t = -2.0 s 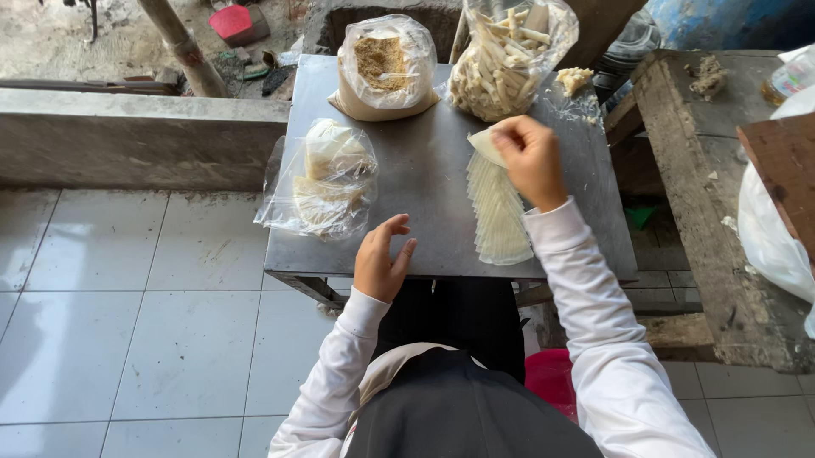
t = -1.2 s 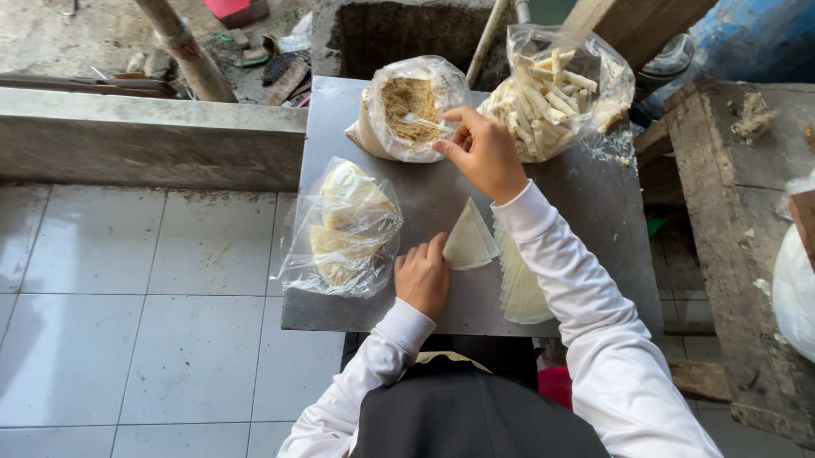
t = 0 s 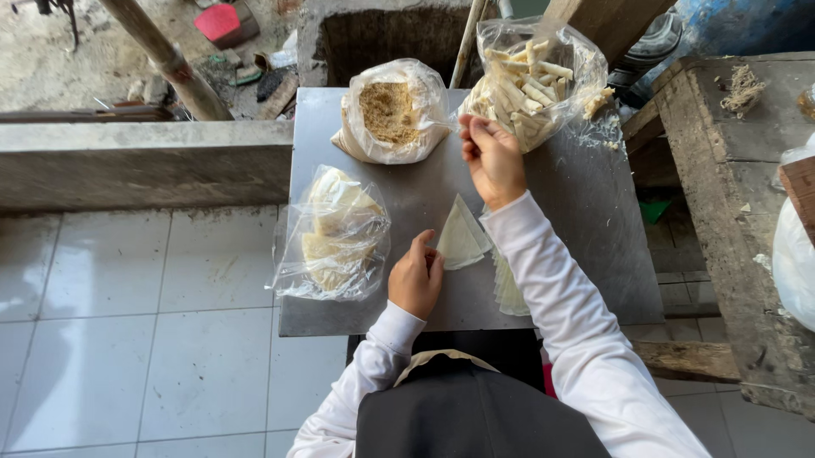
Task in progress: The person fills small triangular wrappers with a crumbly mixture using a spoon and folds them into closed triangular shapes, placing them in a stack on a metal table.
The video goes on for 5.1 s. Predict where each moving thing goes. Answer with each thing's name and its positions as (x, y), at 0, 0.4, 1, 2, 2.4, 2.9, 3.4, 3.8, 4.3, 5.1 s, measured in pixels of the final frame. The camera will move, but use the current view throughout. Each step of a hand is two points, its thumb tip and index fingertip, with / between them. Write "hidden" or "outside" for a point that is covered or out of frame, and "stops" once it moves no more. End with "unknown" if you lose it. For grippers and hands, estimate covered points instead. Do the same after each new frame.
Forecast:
small white plastic spoon: (441, 123) (482, 224) (474, 245) (391, 125) stops
left hand: (440, 256)/(430, 232) (438, 253)/(431, 229) (439, 252)/(429, 227) (443, 253)/(437, 230) (448, 253)/(443, 231) (445, 252)/(443, 230) (446, 249)/(444, 226) (448, 249)/(446, 225) (449, 249)/(449, 225) (450, 254)/(453, 229)
right hand: (476, 121)/(464, 121) (522, 211)/(509, 213) (504, 236)/(496, 237) (455, 156)/(470, 124) (480, 255)/(491, 248) (472, 258)/(487, 255) (473, 258)/(486, 257) (469, 256)/(475, 254) (462, 257)/(461, 245) (460, 250)/(460, 247)

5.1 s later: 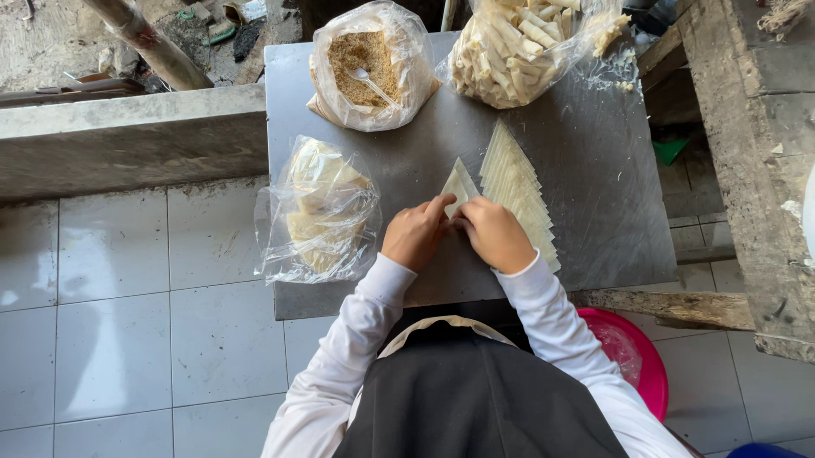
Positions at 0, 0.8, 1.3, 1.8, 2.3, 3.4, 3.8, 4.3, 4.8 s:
left hand: (449, 226)/(449, 199) (444, 213)/(449, 196) (440, 209)/(445, 191) (440, 213)/(446, 195) (440, 206)/(439, 185) (446, 204)/(446, 190) (444, 203)/(442, 186) (442, 201)/(432, 173) (439, 186)/(432, 152)
right hand: (460, 221)/(459, 217) (459, 219)/(463, 214) (458, 212)/(462, 208) (460, 209)/(461, 208) (460, 208)/(464, 203) (462, 208)/(465, 200) (459, 208)/(464, 200) (459, 204)/(465, 195) (459, 168)/(472, 157)

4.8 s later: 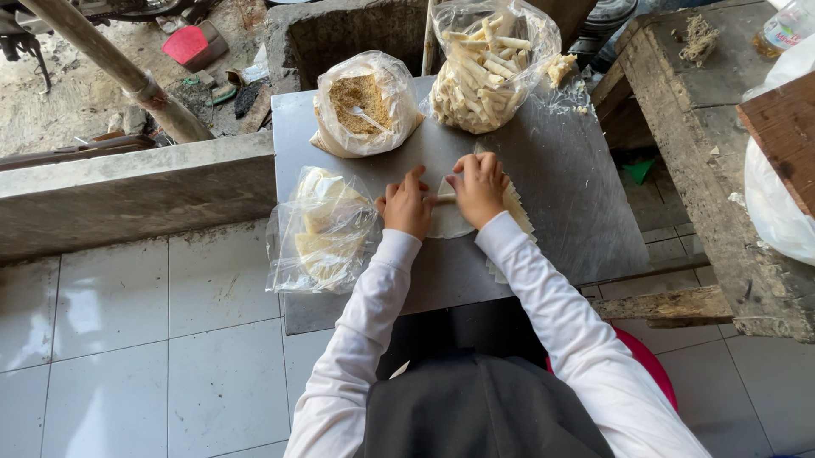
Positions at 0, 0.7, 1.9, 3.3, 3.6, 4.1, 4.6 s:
small white plastic spoon: (367, 118) (367, 118) (354, 106) (383, 107) (385, 108) (458, 180) (469, 214)
left hand: (430, 200)/(421, 170) (438, 200)/(423, 172) (437, 237)/(431, 213) (428, 237)/(424, 211) (426, 237)/(420, 210) stops
right hand: (446, 182)/(456, 171) (447, 185)/(450, 177) (354, 103)/(351, 100) (395, 85)/(389, 100) (411, 83)/(400, 99) (498, 153)/(482, 166) (494, 199)/(482, 206)

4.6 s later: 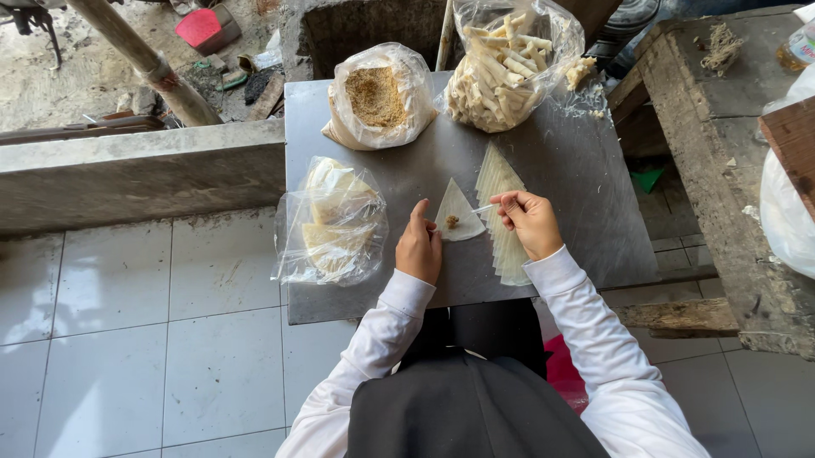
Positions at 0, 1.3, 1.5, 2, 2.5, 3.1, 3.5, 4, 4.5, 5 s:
small white plastic spoon: (478, 210) (375, 103) stops
thin triangular pastry wrapper: (456, 216) (456, 216) (458, 214) (458, 214) (456, 209) (452, 213) (454, 205) (450, 212) (448, 199) (451, 199)
left hand: (436, 233)/(423, 202) (445, 232)/(445, 199) (450, 230)/(451, 197) (448, 225)/(448, 196) (450, 227)/(448, 193) (440, 234)/(447, 203) (448, 223)/(450, 198) (441, 218)/(444, 195) (445, 209)/(433, 192) (446, 206)/(439, 191)
right hand: (504, 196)/(492, 202) (450, 99)/(451, 79) (480, 169)/(479, 165) (475, 231)/(481, 224) (467, 226)/(470, 222) (463, 232)/(455, 223) (459, 225)/(458, 219) (457, 214)/(457, 208) stops

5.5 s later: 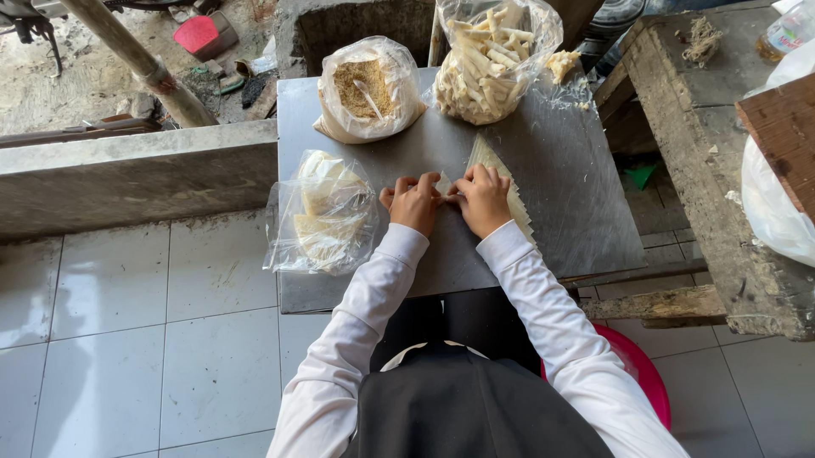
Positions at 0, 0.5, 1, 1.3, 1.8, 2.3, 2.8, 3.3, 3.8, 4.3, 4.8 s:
thin triangular pastry wrapper: (444, 196) (440, 181) (442, 176) (600, 56) hidden hidden hidden hidden hidden hidden hidden
thin triangular pastry wrapper: hidden hidden hidden hidden (513, 248) (517, 248) (458, 182) (440, 213) (441, 209) stops
left hand: (440, 197)/(436, 179) (432, 170)/(413, 143) (436, 193)/(428, 168) (478, 262)/(479, 232) (483, 265)/(485, 238) (487, 258)/(497, 233) (428, 228)/(424, 211) (426, 230)/(413, 207) (425, 231)/(425, 206) (431, 235)/(443, 219) (433, 235)/(443, 219)
right hand: (450, 202)/(453, 195) (440, 167)/(456, 157) (445, 178)/(446, 168) (574, 61)/(582, 54) (507, 223)/(515, 216) (532, 239)/(534, 237) (453, 197)/(452, 194) (464, 204)/(452, 201) (449, 194)/(443, 186) (441, 194)/(436, 193) (439, 194)/(438, 193)

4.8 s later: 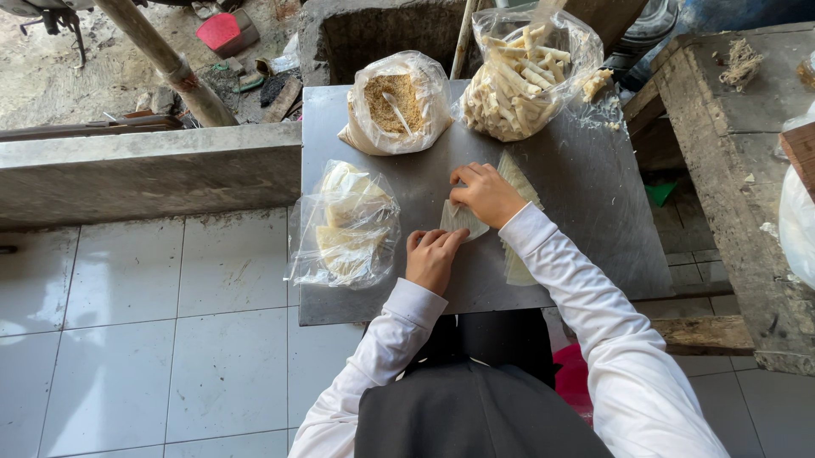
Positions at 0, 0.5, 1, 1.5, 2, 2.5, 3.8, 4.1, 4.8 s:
small white plastic spoon: (396, 112) (396, 112) (396, 112) (396, 112) (396, 112) (396, 112) (389, 104) (399, 88) (413, 89)
left hand: (452, 246)/(463, 231) (451, 246)/(463, 230) (452, 247)/(464, 231) (453, 246)/(463, 231) (452, 246)/(462, 232) (453, 246)/(463, 232) (438, 236)/(438, 216) (437, 234)/(430, 212) (437, 233)/(430, 213)
right hand: (460, 204)/(459, 203) (461, 201)/(463, 202) (455, 219)/(458, 214) (458, 208)/(458, 199) (454, 209)/(456, 205) (453, 211)/(455, 206) (406, 134)/(401, 125) (404, 84)/(410, 83) (429, 69)/(422, 78)

